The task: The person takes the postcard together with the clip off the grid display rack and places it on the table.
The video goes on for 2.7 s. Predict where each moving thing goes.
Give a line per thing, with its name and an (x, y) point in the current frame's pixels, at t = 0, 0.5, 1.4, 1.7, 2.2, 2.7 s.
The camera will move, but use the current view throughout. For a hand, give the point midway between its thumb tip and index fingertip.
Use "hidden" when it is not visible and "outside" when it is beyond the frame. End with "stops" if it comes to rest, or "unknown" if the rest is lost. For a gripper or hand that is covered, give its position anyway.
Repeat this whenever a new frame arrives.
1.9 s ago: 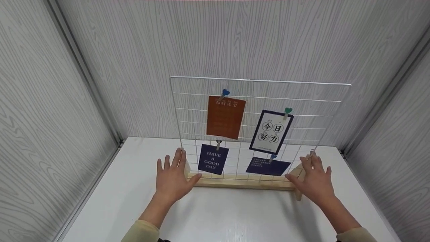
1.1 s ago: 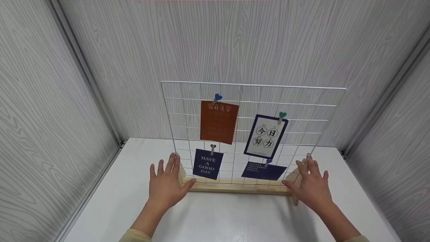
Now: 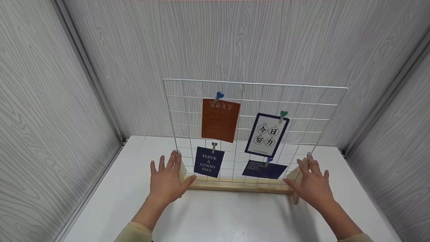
left hand: (184, 162) (185, 159) (196, 132) (201, 119) stops
right hand: (289, 166) (290, 164) (293, 163) (296, 163) (303, 158) (286, 132)

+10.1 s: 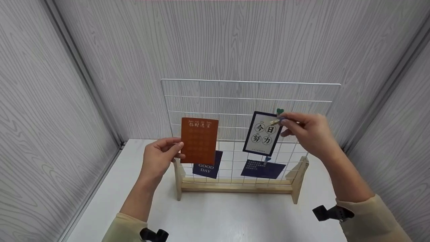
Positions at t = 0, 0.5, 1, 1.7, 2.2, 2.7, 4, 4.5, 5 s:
orange postcard: (199, 141) (190, 151) (174, 161) (156, 177) (151, 188) (153, 194) (157, 199) stops
wooden clip with blue heart: (277, 122) (292, 138) (306, 157) (316, 178) (318, 189) (317, 197) (316, 204) (313, 206) (314, 207)
left hand: (180, 140) (171, 149) (153, 162) (132, 181) (129, 193) (133, 197) (138, 200) stops
right hand: (277, 116) (292, 134) (307, 154) (316, 174) (319, 186) (317, 192) (318, 201) (315, 202) (314, 202)

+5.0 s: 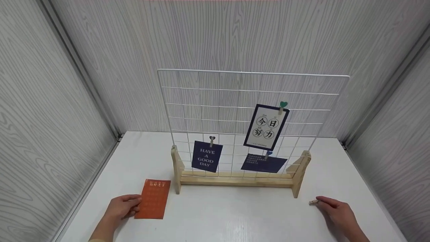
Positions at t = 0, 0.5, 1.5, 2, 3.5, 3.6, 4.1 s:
left hand: (137, 195) (137, 195) (134, 190) (144, 176) (213, 136) (218, 134) (237, 126)
right hand: (314, 197) (314, 197) (315, 195) (321, 191) (315, 113) (309, 109) (289, 100)

